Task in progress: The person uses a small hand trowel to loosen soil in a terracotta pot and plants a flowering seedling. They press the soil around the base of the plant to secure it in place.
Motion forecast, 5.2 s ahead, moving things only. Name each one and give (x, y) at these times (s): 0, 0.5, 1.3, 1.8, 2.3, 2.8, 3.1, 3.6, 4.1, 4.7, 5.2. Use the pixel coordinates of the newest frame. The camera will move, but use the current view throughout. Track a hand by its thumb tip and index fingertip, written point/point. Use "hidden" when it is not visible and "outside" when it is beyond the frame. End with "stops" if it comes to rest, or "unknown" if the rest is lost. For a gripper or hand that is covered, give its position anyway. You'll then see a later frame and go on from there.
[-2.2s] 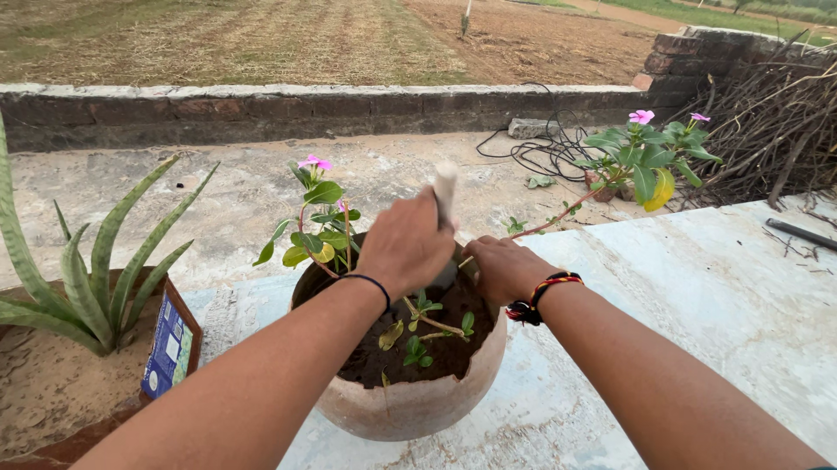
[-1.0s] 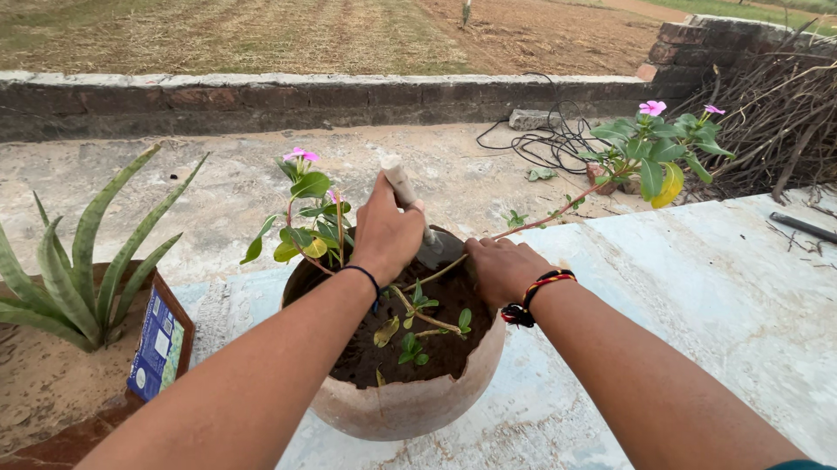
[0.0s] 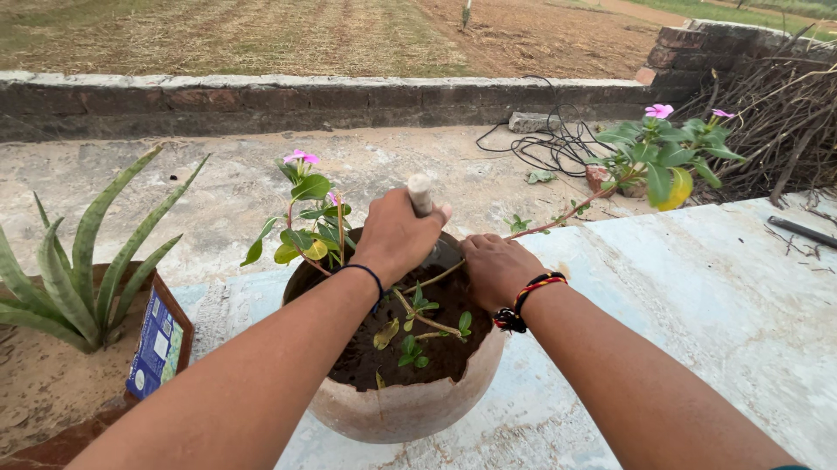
hand trowel with wooden handle: (424, 219) (420, 221) (424, 215) (425, 218) (414, 225) (416, 237) (416, 238) (400, 212) (414, 221) (427, 232) (436, 224)
left hand: (446, 210)/(427, 221) (438, 207)/(420, 212) (448, 197)/(424, 203) (450, 206)/(421, 209) (440, 221)/(413, 219) (438, 245)/(409, 243) (434, 244)/(407, 244) (419, 198)/(399, 204) (432, 216)/(405, 219) (443, 232)/(421, 228) (453, 221)/(430, 215)
right hand: (476, 280)/(468, 253) (479, 280)/(469, 256) (463, 275)/(457, 245) (443, 283)/(442, 234) (435, 285)/(434, 239) (445, 283)/(441, 247) (444, 281)/(432, 237) (448, 295)/(442, 264) (429, 288)/(424, 274) (438, 289)/(441, 282) (456, 288)/(456, 253)

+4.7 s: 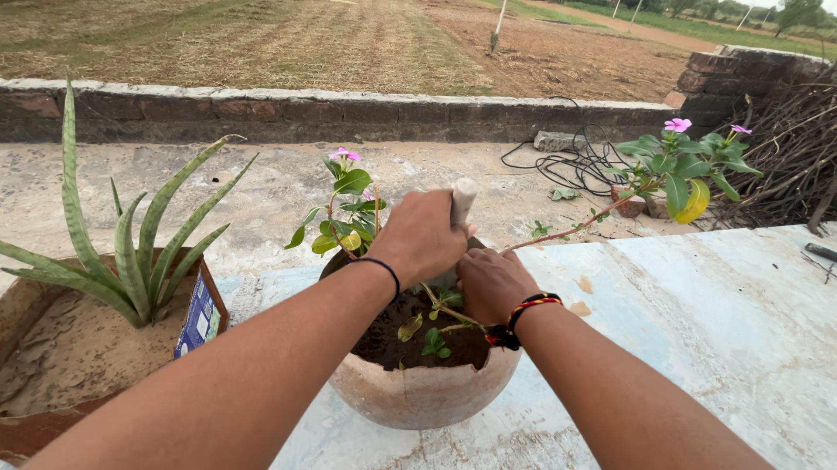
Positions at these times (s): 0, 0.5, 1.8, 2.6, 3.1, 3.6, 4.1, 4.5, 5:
hand trowel with wooden handle: (456, 228) (465, 221) (481, 230) (499, 249) (481, 224) (463, 195) (424, 174) (450, 192) (465, 208)
long-stemmed pink flowering seedling: (613, 205) (613, 205) (613, 205) (613, 205) (613, 205) (610, 200) (620, 201) (613, 199) (593, 186)
left hand: (472, 229)/(451, 225) (481, 219)/(459, 214) (495, 226)/(478, 217) (499, 241)/(502, 220) (494, 215)/(481, 203) (476, 184)/(460, 175) (432, 158)/(419, 150) (466, 183)/(455, 172) (479, 199)/(462, 187)
right hand: (463, 285)/(466, 280) (481, 286)/(482, 253) (512, 278)/(502, 259) (499, 295)/(500, 277) (497, 298)/(499, 252) (493, 278)/(504, 247) (488, 256)/(498, 238) (490, 245)/(505, 241) (494, 232)/(499, 245)

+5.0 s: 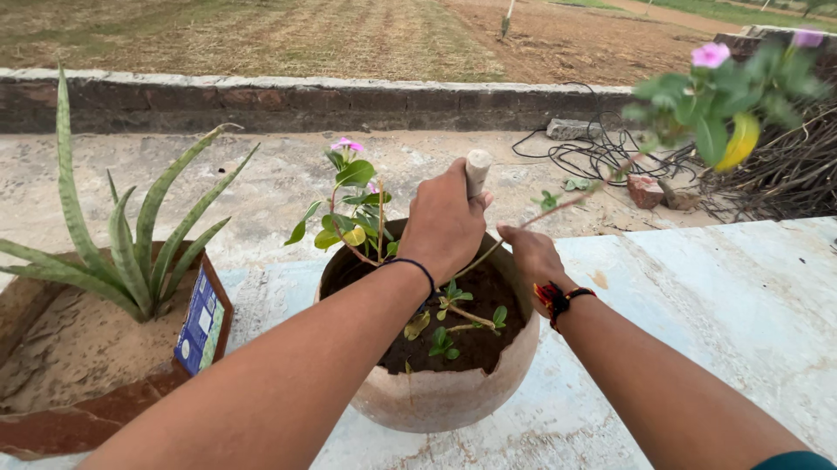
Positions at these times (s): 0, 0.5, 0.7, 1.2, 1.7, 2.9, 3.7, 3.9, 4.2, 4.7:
hand trowel with wooden handle: (472, 202) (465, 201) (464, 201) (467, 201) (479, 205) (458, 211) (455, 201) (463, 204) stops
long-stemmed pink flowering seedling: (608, 179) (606, 144) (612, 146) (608, 142) (608, 142) (610, 142) (613, 145) (610, 142) (608, 143) (615, 169)
left hand: (487, 192)/(469, 179) (470, 198)/(455, 184) (469, 200)/(456, 185) (468, 201)/(456, 181) (481, 199)/(468, 181) (463, 220)/(440, 181) (458, 209)/(435, 176) (462, 211)/(440, 175) (465, 210)/(442, 172) (462, 212)/(446, 178)

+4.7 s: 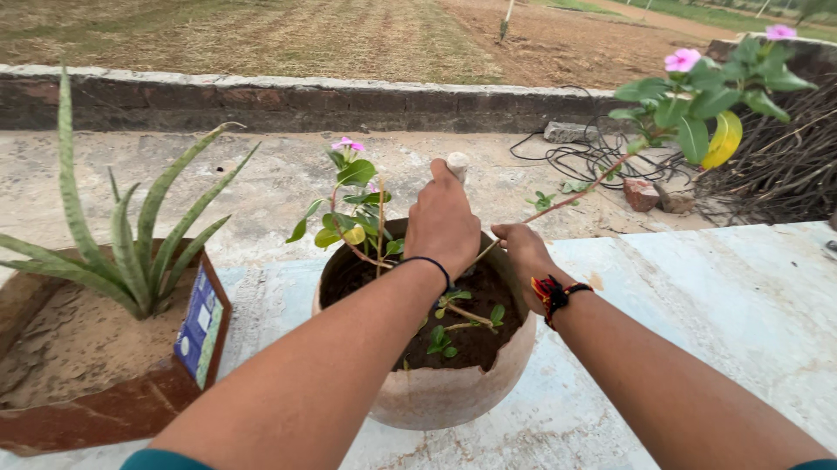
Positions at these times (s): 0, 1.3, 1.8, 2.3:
hand trowel with wooden handle: (459, 206) (480, 227) (472, 242) (466, 248)
long-stemmed pink flowering seedling: (611, 171) (627, 202) stops
left hand: (460, 212)/(445, 178) (493, 216)/(481, 182) (487, 239)/(480, 233) (483, 247)/(475, 244)
right hand: (496, 225)/(496, 240) (509, 275)/(508, 249) (501, 284)/(502, 254) (503, 290)/(501, 251)

